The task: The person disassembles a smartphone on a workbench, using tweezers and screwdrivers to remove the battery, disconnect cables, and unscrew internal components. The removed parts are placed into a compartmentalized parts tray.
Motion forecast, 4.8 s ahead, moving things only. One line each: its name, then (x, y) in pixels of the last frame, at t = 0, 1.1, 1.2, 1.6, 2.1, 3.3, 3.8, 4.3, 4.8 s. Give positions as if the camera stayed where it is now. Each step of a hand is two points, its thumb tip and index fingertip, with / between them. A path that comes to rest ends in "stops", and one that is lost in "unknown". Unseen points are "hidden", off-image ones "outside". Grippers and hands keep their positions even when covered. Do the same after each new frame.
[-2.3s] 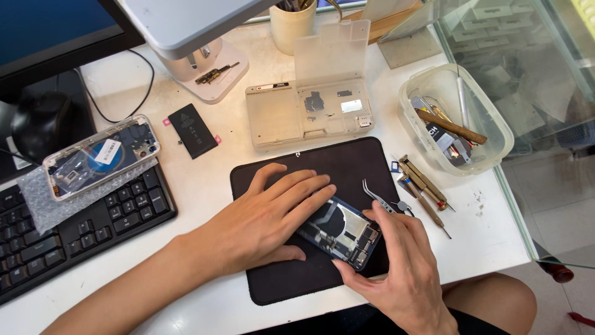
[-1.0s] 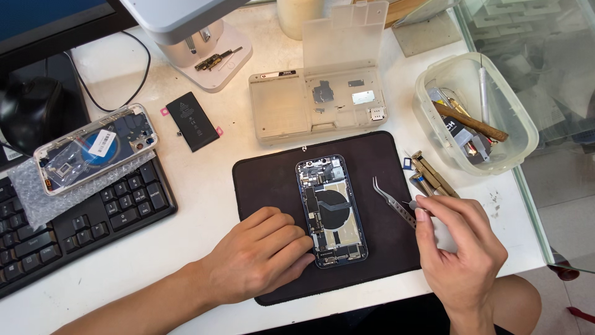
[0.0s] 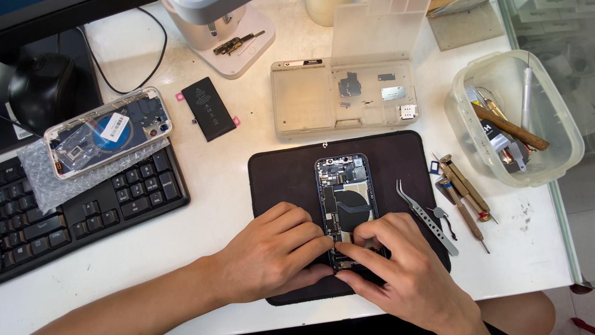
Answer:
gold screwdriver with blue band: (464, 214) (464, 214) (464, 214) (483, 208) (485, 205) (371, 260) (357, 252) (331, 262) (323, 262)
left hand: (327, 278)/(329, 246) (328, 274)/(332, 244) (325, 272)/(328, 243) (328, 267)/(328, 241) (326, 264)/(326, 243) (313, 254)/(322, 242) (315, 256)/(324, 239) (316, 257)/(322, 242) (320, 260)/(319, 245)
right hand: (341, 280)/(342, 247) (349, 276)/(354, 246) (372, 265)/(379, 241) (480, 214)/(486, 199) (469, 203)/(478, 186) (352, 257)/(387, 214) (354, 250)/(384, 211) (340, 260)/(337, 245) (343, 255)/(345, 247)

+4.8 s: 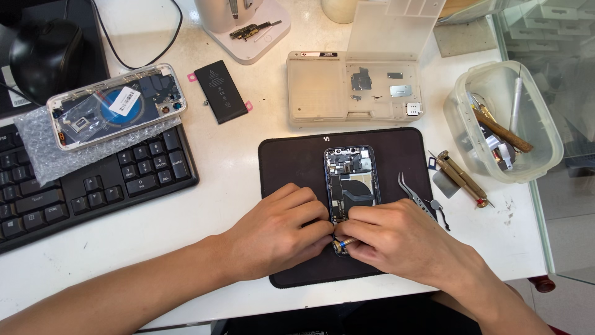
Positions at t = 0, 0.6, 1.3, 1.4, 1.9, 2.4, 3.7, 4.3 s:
curved metal tweezers: (419, 202) (419, 202) (419, 202) (419, 202) (439, 165) (376, 238) (380, 246) (435, 217)
gold screwdriver with blue band: (344, 244) (344, 234) (422, 203) (421, 201) (439, 197) stops
left hand: (326, 247)/(327, 233) (325, 248)/(327, 233) (321, 249)/(325, 235) (322, 249)/(326, 235) (326, 248)/(326, 237) (324, 249)/(325, 236) (340, 248)/(339, 234) (350, 190)/(359, 173)
right hand: (347, 245)/(350, 236) (346, 242)/(347, 232) (411, 205)/(419, 190) (413, 202)/(421, 187) (439, 178)/(444, 159) (378, 252)/(360, 231) (377, 248)/(362, 234) (431, 222)/(434, 201)

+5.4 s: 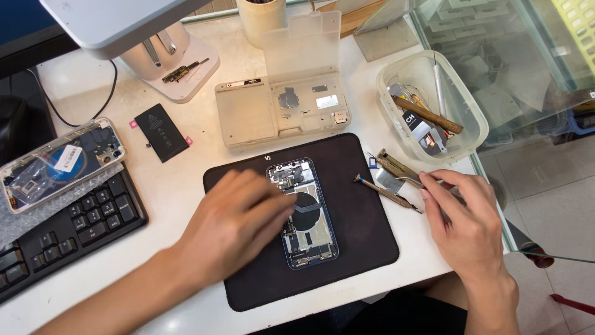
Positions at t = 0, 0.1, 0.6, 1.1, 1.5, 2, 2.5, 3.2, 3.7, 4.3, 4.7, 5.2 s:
gold screwdriver with blue band: (388, 194) (388, 194) (389, 228) (319, 246) (310, 247) (305, 250) (274, 258) (276, 254) (275, 255) (277, 253) (274, 253) (283, 251)
left hand: (287, 217)/(290, 200) (275, 237)/(279, 219) (289, 280)/(284, 244) (296, 278)/(288, 245) (295, 279)/(289, 246) (297, 280)/(289, 248) (292, 281)/(288, 251) (293, 279)/(287, 251) stops
right hand: (422, 192)/(420, 171) (422, 192)/(426, 169) (379, 224)/(385, 210) (309, 256)/(330, 215) (303, 259)/(308, 227) (297, 260)/(301, 229) (278, 276)/(259, 264) (284, 270)/(257, 259) (293, 273)/(267, 263) (286, 266)/(263, 257) (294, 267)/(262, 256) (288, 265)/(278, 245)

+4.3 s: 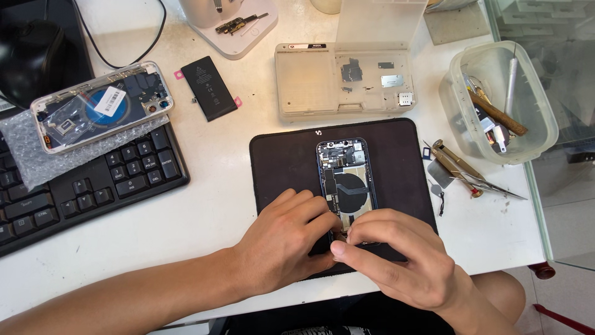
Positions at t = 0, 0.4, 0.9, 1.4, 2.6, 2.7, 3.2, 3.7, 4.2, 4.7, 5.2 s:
gold screwdriver with blue band: (339, 236) (335, 236) (342, 235) (393, 221) (453, 218) (452, 218) (453, 220) (446, 220) (443, 220) (440, 219) (444, 223)
left hand: (334, 262)/(332, 236) (334, 262)/(331, 234) (337, 262)/(332, 233) (346, 259)/(337, 227) (390, 103)/(390, 98) (387, 101)/(388, 97) (388, 101)/(396, 92) (347, 278)/(348, 239) (347, 263)/(338, 231) (345, 262)/(337, 237) (344, 262)/(338, 238)
right hand: (341, 251)/(331, 240) (348, 253)/(330, 239) (338, 249)/(347, 229) (396, 226)/(432, 179) (455, 223)/(497, 184) (454, 223)/(493, 185) (454, 225)/(492, 187) (449, 223)/(487, 183) (445, 221)/(479, 186) (441, 221)/(474, 181) (454, 216)/(498, 173)

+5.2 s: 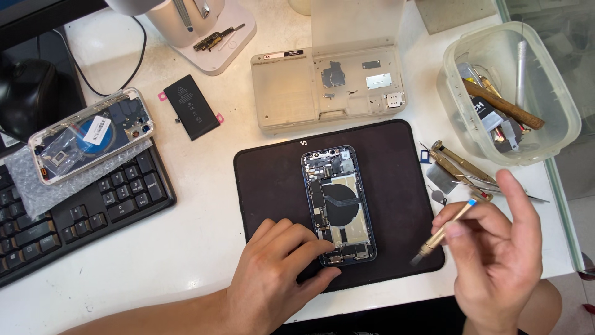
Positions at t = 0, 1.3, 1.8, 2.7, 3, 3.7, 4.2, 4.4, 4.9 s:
gold screwdriver with blue band: (444, 231) (438, 196) stops
gold screwdriver with red band: (451, 167) (451, 167) (451, 167) (456, 168) (514, 206) (364, 265) (356, 261) (354, 262) (323, 268)
translucent hinged parts tray lid: (284, 88) (286, 87) (272, 18) (266, 31) stops
left hand: (335, 274)/(328, 250) (287, 128)/(282, 94) (236, 14)/outside (320, 286)/(316, 257) (319, 282)/(315, 253) (323, 281)/(312, 246) (325, 281)/(314, 246) (325, 280)/(314, 248) (320, 278)/(311, 244)
right hand: (454, 223)/(505, 174) (481, 188)/(487, 172) (474, 192)/(479, 176) (473, 197)/(475, 180) (559, 227)/(549, 230) (349, 273)/(386, 228) (344, 271)/(366, 233) (336, 270)/(347, 238) (335, 303)/(333, 289)

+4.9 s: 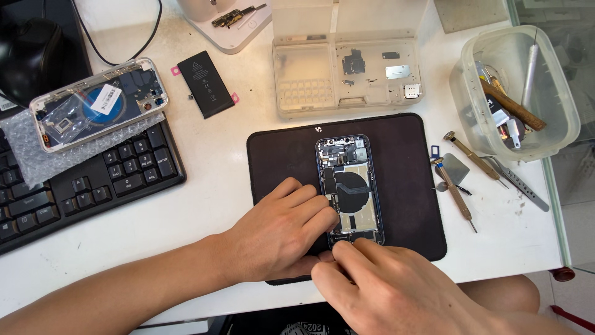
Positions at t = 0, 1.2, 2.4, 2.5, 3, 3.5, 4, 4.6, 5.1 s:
gold screwdriver with red band: (335, 255) (341, 244) (425, 214) (424, 211) (424, 212) (427, 211) (425, 253) (368, 257) (349, 265)
left hand: (329, 266)/(323, 231) (326, 270)/(323, 233) (313, 176)/(299, 176) (283, 85)/(268, 86) (278, 58)/(269, 62) (281, 65)/(280, 64) (309, 183)/(309, 173) (325, 250)/(337, 233) (325, 245)/(331, 231)
right hand: (346, 290)/(345, 276) (348, 289)/(327, 238) (411, 222)/(442, 173) (413, 218)/(442, 172) (413, 220)/(443, 174) (416, 217)/(448, 172) (410, 251)/(464, 220) (360, 265)/(382, 235) (344, 293)/(350, 270)

